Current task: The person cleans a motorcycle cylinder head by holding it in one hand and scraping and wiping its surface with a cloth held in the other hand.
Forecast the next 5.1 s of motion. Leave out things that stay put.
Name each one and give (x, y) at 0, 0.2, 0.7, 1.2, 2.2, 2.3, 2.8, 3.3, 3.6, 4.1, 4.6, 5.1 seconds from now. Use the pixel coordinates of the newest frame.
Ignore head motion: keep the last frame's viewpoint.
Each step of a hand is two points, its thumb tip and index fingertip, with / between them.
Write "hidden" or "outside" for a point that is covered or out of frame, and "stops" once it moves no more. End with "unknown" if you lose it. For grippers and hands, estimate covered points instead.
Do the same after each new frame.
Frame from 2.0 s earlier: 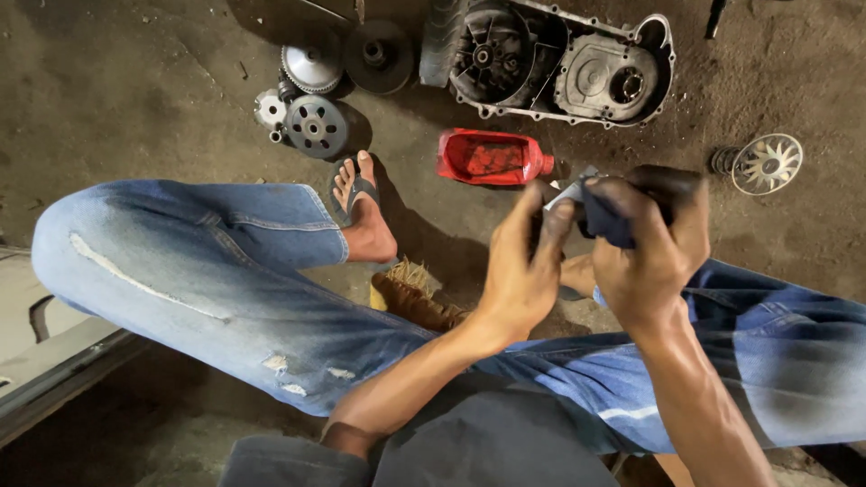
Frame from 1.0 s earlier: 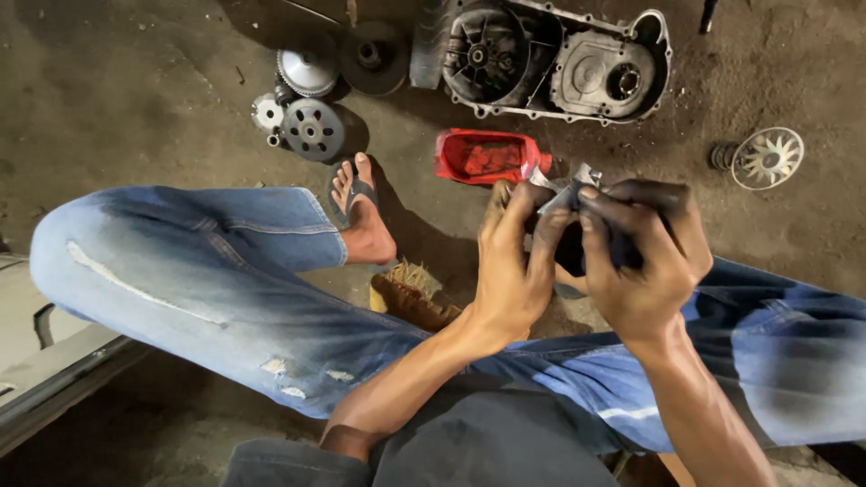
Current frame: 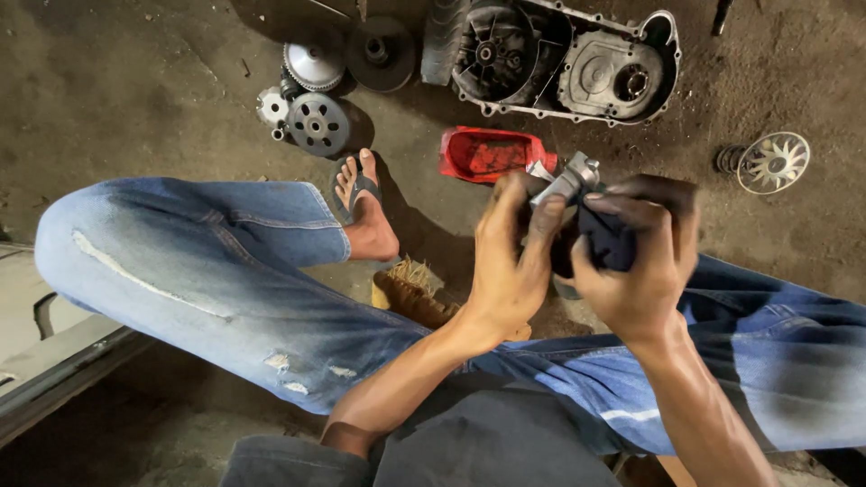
silver conical metal engine part: (564, 184) (566, 186) (577, 194) (576, 196) (576, 203) (574, 206) (589, 204) (592, 210) (584, 204) (590, 188) stops
dark navy cloth: (605, 239) (610, 239) (631, 241) (627, 237) (632, 242) (634, 239) (671, 242) (658, 238) (648, 233) (681, 226) (639, 229) (649, 225)
left hand: (554, 198)/(548, 198) (560, 204)/(553, 210) (571, 210)/(560, 211) (569, 213)/(565, 203) (571, 224)/(569, 210) (582, 232)/(577, 217) (576, 226)/(573, 215) (586, 233)/(581, 218) (581, 225)/(576, 215) (579, 207)/(572, 215) (587, 223)/(581, 211) (580, 220)/(574, 209)
right hand: (584, 227)/(608, 201) (585, 225)/(608, 204) (606, 211)/(624, 210) (606, 212)/(622, 195) (607, 219)/(618, 211) (608, 211)/(623, 205) (675, 207)/(680, 203) (640, 197)/(642, 192) (619, 215)/(637, 200) (698, 173)/(713, 172) (611, 205)/(627, 200) (619, 199)/(636, 191)

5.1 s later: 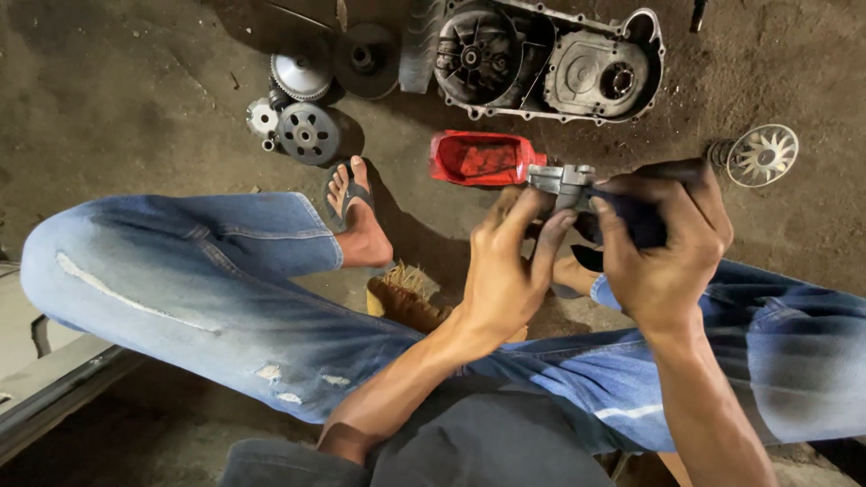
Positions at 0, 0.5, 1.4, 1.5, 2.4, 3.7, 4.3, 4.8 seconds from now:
dark navy cloth: (633, 222) (658, 213) (623, 219) (627, 223) (636, 233) stops
left hand: (565, 219)/(558, 208) (544, 198)/(555, 201) (556, 212)/(560, 219) (560, 213)/(567, 214) (540, 198)/(568, 185) (553, 219)/(563, 220) (554, 225)/(564, 219) (533, 216)/(546, 209)
right hand: (602, 197)/(618, 189) (630, 179)/(660, 169) (593, 194)/(610, 191) (599, 197)/(616, 194) (645, 203)/(654, 186) (592, 207)/(615, 202) (596, 212)/(623, 211) (600, 214)/(624, 209)

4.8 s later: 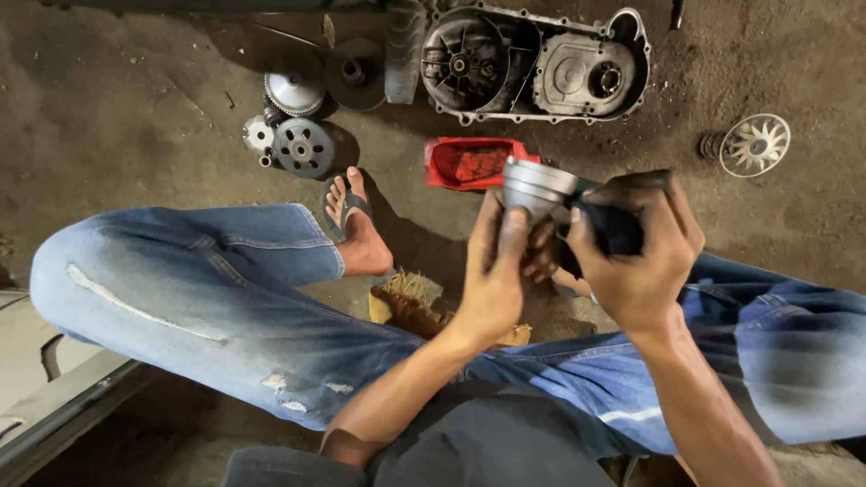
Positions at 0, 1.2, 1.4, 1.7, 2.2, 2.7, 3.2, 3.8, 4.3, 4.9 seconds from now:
silver conical metal engine part: (536, 188) (548, 197) (552, 201) (548, 193) (546, 189) (554, 192) (565, 191) (550, 189) (552, 194) (527, 180)
dark navy cloth: (612, 229) (617, 233) (616, 230) (615, 229) (613, 227) (626, 232) (628, 218) (611, 221) (614, 228) (640, 234)
left hand: (518, 217)/(531, 209) (533, 220)/(545, 211) (548, 233)/(552, 219) (516, 203)/(542, 203) (502, 195)/(547, 213) (505, 193)/(565, 219) (534, 196)/(569, 222) (513, 191)/(549, 220) (513, 195)/(548, 238) (485, 181)/(533, 202)
right hand: (583, 212)/(605, 205) (575, 223)/(613, 214) (571, 215)/(614, 213) (576, 223)/(611, 213) (570, 217)/(610, 210) (583, 215)/(623, 218) (585, 201)/(627, 195) (572, 209)/(610, 195) (576, 218)/(618, 216) (634, 206)/(669, 188)

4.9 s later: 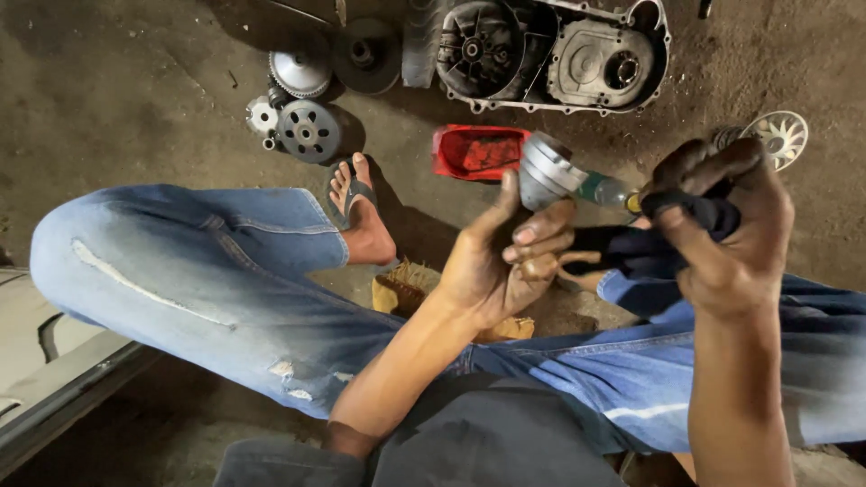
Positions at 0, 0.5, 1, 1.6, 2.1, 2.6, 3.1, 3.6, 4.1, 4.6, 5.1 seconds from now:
silver conical metal engine part: (548, 172) (567, 185) (559, 183) (571, 187) (560, 180) (559, 179) (545, 175) (562, 185) (573, 188) (565, 182) (556, 173)
dark navy cloth: (663, 233) (639, 218) (643, 222) (640, 213) (645, 216) (626, 210) (628, 215) (622, 223) (636, 228) (626, 213) (618, 217)
left hand: (503, 170)/(552, 195) (525, 184)/(569, 221) (518, 176)/(585, 191) (557, 208)/(573, 205) (519, 179)/(555, 225) (524, 186)/(553, 231) (504, 172)/(557, 192) (520, 182)/(555, 233) (529, 188)/(562, 234) (531, 188)/(568, 223) (520, 181)/(553, 216)
right hand: (659, 203)/(698, 185) (604, 202)/(636, 189) (618, 202)/(646, 193) (605, 189)/(647, 167) (606, 197)/(645, 180) (584, 195)/(617, 179) (596, 200)/(618, 177) (585, 215)/(622, 203) (593, 217)/(636, 215) (590, 195)/(632, 191) (584, 198)/(607, 185)

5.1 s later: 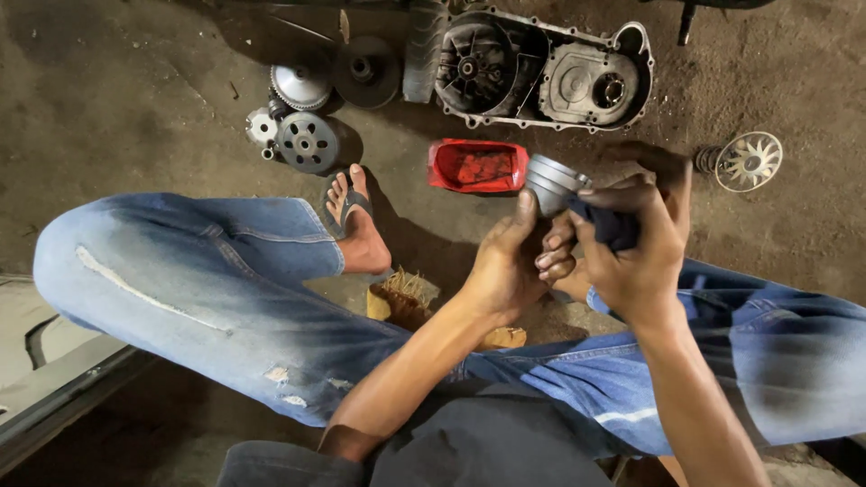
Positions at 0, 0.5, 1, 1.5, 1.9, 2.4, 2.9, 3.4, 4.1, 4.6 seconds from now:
silver conical metal engine part: (552, 184) (557, 197) (557, 196) (553, 186) (557, 189) (574, 201) (573, 180) (574, 182) (546, 165) (559, 177)
dark navy cloth: (612, 226) (621, 228) (621, 234) (653, 215) (613, 224) (624, 214) (584, 236) (578, 237) (591, 252) (584, 233)
left hand: (518, 191)/(549, 225) (558, 227)/(547, 187) (552, 224)/(541, 185) (553, 216)/(536, 194) (558, 219)/(548, 193) (570, 230)/(561, 211) (546, 222)/(548, 197) (543, 231)/(542, 200) (534, 207)/(528, 187) (550, 225)/(548, 197)
right hand: (579, 208)/(601, 195) (584, 216)/(604, 203) (584, 221)/(607, 201) (673, 171)/(709, 161) (587, 210)/(607, 203) (597, 194)/(609, 181) (574, 231)/(571, 214) (568, 248)/(564, 215) (564, 253)/(579, 226) (573, 219)/(574, 200)

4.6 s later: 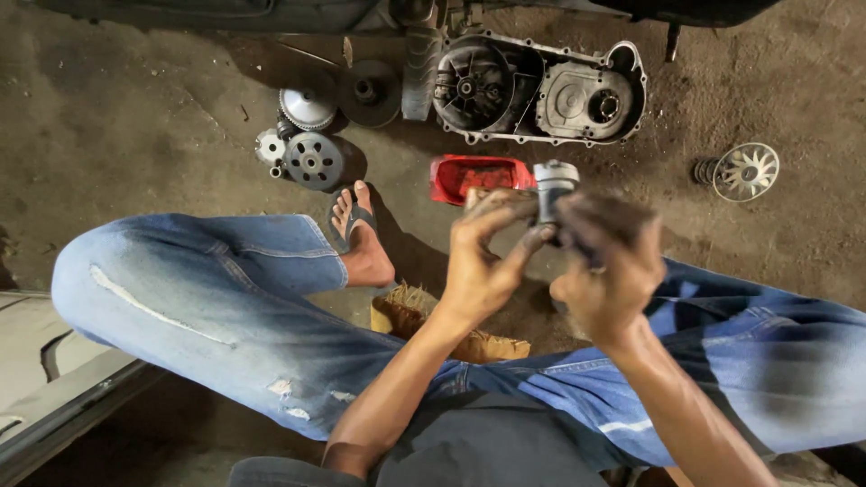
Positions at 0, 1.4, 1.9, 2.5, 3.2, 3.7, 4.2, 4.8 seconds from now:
dark navy cloth: (579, 241) (555, 244) (581, 245) (552, 254) (611, 235) (555, 247) (575, 243) (555, 242)
left hand: (547, 234)/(544, 206) (537, 238)/(538, 214) (551, 242)/(549, 221) (541, 242)/(537, 212) (517, 212)/(524, 206) (526, 223)/(539, 204) (521, 213)/(548, 207) (513, 211)/(548, 209)
right hand: (569, 228)/(568, 209) (572, 257)/(548, 232) (581, 239)/(573, 223) (551, 249)/(547, 237) (608, 218)/(629, 199) (557, 238)/(554, 218) (561, 219)/(579, 207) (533, 239)/(553, 223)

